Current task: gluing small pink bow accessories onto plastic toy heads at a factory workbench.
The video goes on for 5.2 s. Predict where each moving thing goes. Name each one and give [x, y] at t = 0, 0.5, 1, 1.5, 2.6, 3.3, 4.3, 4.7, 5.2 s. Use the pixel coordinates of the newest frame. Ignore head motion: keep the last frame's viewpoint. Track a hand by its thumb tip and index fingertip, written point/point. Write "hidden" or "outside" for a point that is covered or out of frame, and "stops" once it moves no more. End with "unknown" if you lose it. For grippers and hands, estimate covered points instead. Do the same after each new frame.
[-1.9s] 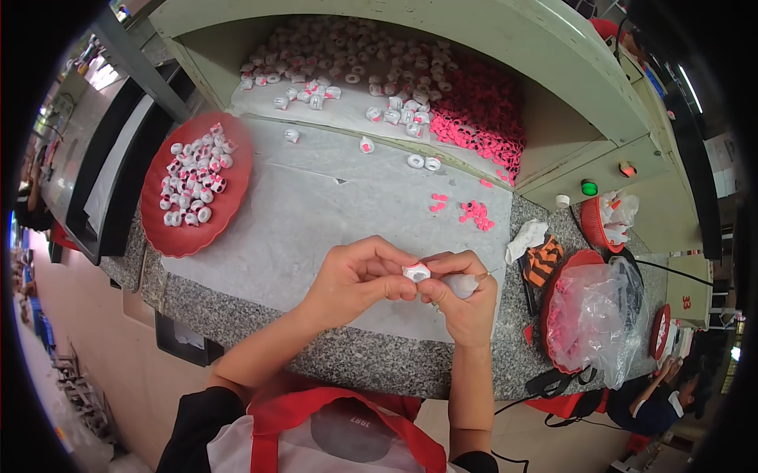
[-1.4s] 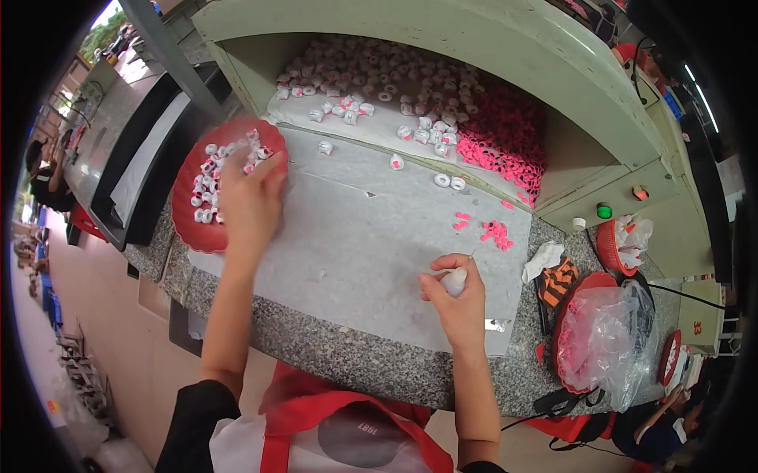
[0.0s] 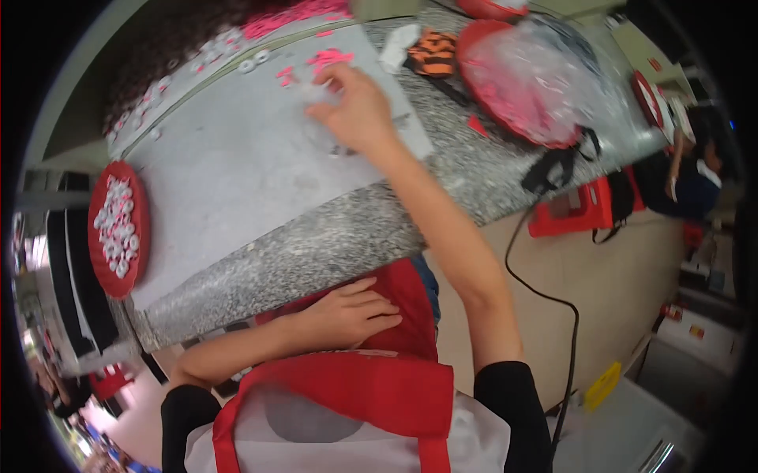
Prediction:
white toy head: [174, 89] [174, 89] [174, 89] [174, 89] hidden [289, 259] [283, 114] [288, 137] [292, 146]
glue bottle: [315, 95] [344, 115] [344, 115] [344, 115] [344, 115] [344, 115] [268, 70] [285, 104] [264, 139]
left hand: [384, 345]/[398, 321] outside [635, 315]/[622, 333] [508, 184]/[508, 172] [513, 222]/[536, 196] [279, 338]/[274, 278] [203, 126]/[216, 98] [231, 146]/[229, 116] [238, 151]/[221, 123]
right hand: [313, 111]/[325, 83] [369, 215]/[391, 187] [427, 261]/[427, 260] [398, 205]/[396, 205] [450, 251]/[445, 258] [293, 320]/[287, 323] [284, 92]/[290, 67] [308, 105]/[310, 81] [290, 153]/[296, 122]

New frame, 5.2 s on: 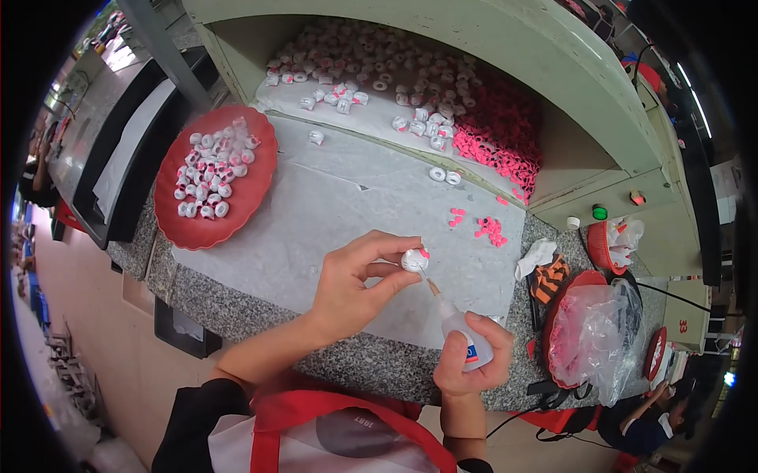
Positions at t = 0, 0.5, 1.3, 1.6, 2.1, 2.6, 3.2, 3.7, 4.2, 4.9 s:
white toy head: [415, 260] [415, 264] [412, 263] [410, 264] [412, 266] [411, 263] [410, 254] [406, 248] [419, 266] [430, 277]
glue bottle: [464, 337] [463, 341] [469, 343] [472, 342] [468, 343] [465, 341] [470, 233] [471, 262] [479, 293] [485, 300]
small pink bow: [455, 221] [455, 221] [455, 221] [455, 221] [455, 221] [455, 221] hidden hidden [424, 274] [437, 281]
left hand: [410, 276]/[416, 242] [409, 281]/[418, 243] [408, 282]/[417, 242] [406, 283]/[415, 243] [407, 284]/[417, 245] [404, 279]/[417, 246] [407, 268]/[413, 237] [407, 264]/[410, 233] [418, 277]/[426, 251] [420, 284]/[434, 262]
right hand: [454, 333]/[472, 315] [445, 332]/[471, 315] [450, 335]/[474, 319] [454, 334]/[476, 319] [448, 336]/[470, 321] [446, 334]/[471, 318] [461, 239]/[474, 228] [468, 264]/[473, 250] [433, 281]/[437, 274] [434, 290]/[443, 272]

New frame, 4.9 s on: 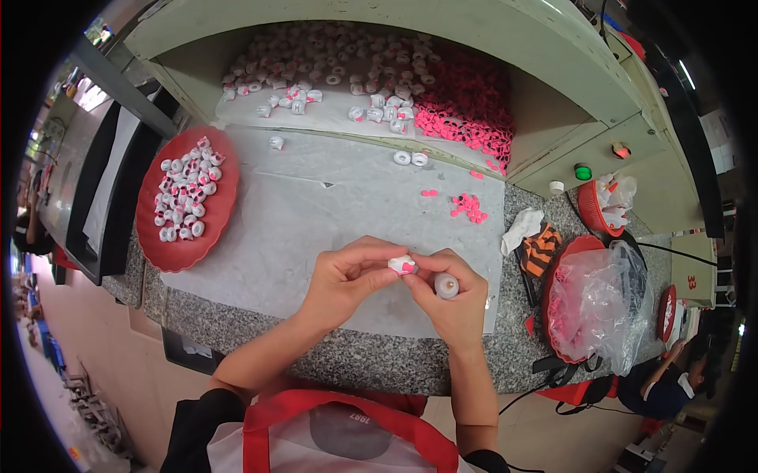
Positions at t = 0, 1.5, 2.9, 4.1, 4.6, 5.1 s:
white toy head: [402, 265] [373, 257] [221, 191] stops
white toy head: [276, 143] [276, 143] [394, 257] [392, 253] [399, 255] [436, 271]
glue bottle: [447, 285] [422, 274] [464, 327] [454, 334] [471, 318] [520, 246]
left hand: [392, 274]/[403, 249] [364, 271]/[361, 253] [391, 275]/[398, 232] [385, 272]/[394, 232] [391, 276]/[399, 234] [426, 285]/[433, 255]
right hand: [409, 278]/[415, 258] [382, 268]/[392, 256] [459, 332]/[478, 302] [438, 330]/[458, 309] [458, 316]/[475, 296] [510, 244]/[520, 241]

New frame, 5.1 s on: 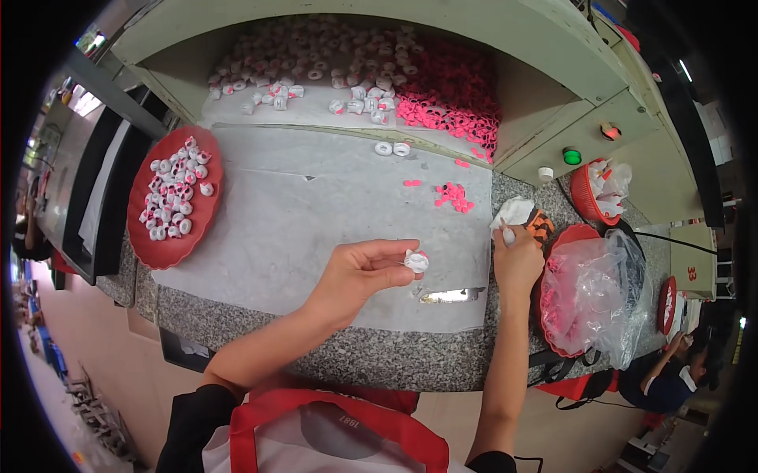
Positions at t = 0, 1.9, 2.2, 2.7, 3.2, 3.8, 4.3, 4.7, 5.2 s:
white toy head: [416, 261] [389, 278] [372, 257] [363, 253] [371, 262] [400, 295] [393, 297] stops
glue bottle: [509, 235] [525, 272] [466, 262] [443, 263] [426, 231] stops
orange and black striped cloth: [540, 226] [492, 253] [510, 225] [511, 240] stops
left hand: [407, 277]/[414, 245] [382, 287]/[394, 255] [373, 276]/[379, 234] [367, 272]/[370, 233] [365, 279]/[365, 249] [394, 308]/[398, 287] [392, 312]/[397, 287] [393, 309]/[397, 285] [389, 306]/[395, 282]
right hand: [499, 234]/[510, 231] [496, 265]/[504, 261] [445, 265]/[475, 236] [427, 275]/[442, 242] [453, 260]/[470, 246] [449, 322]/[458, 311] [417, 302]/[420, 302] [412, 303]/[420, 301] [403, 305]/[410, 303]

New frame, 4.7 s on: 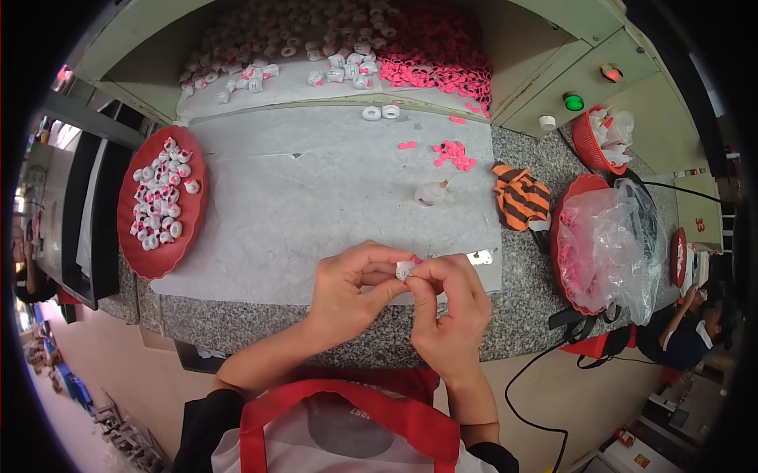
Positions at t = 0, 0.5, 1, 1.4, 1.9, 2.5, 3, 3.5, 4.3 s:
white toy head: [405, 271] [403, 270] [400, 259] [410, 294] [396, 256] [397, 256] [405, 271] [401, 279] [399, 255]
left hand: [405, 282]/[406, 255] [400, 279]/[404, 252] [397, 274]/[398, 246] [404, 302]/[410, 273] [395, 272]/[393, 241] [396, 270]/[395, 243] [399, 286]/[400, 257] [400, 287]/[400, 259] [394, 268]/[395, 238]
right hand: [425, 273]/[433, 270] [416, 276]/[423, 274] [454, 258]/[458, 251] [461, 246]/[470, 243] [428, 266]/[433, 263] [445, 262]/[448, 260] [503, 249]/[504, 249] [407, 288]/[413, 286] [528, 240]/[540, 212]

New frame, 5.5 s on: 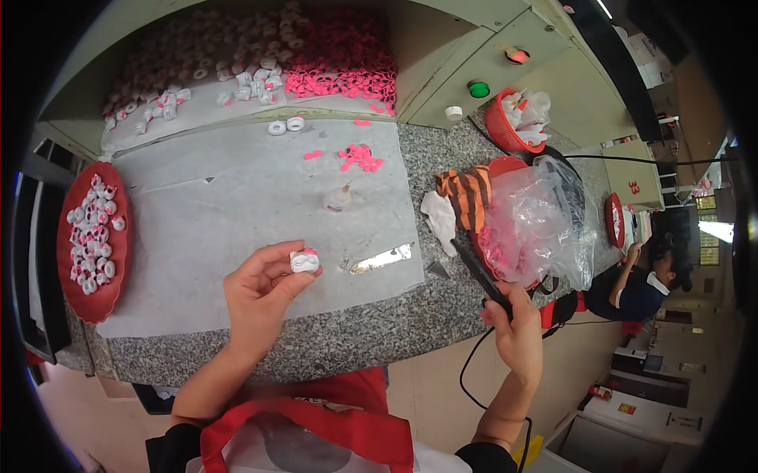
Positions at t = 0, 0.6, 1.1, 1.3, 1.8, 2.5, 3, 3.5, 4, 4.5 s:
black utility knife: [482, 279] [365, 286] [322, 265] [318, 257] [334, 265] [334, 268] [334, 273] stops
left hand: [304, 276]/[300, 244] [308, 276]/[300, 239] [300, 271]/[296, 242] [300, 276]/[294, 248] [296, 271]/[300, 246] [288, 274]/[293, 255] unknown
right hand: [495, 301]/[497, 286] [393, 287]/[378, 279] [342, 259]/[339, 239] [330, 258]/[329, 238] [296, 296]/[338, 268] [292, 290]/[333, 276] [293, 295]/[336, 277] [296, 295]/[341, 278] [295, 294]/[341, 277] [296, 292]/[343, 283]

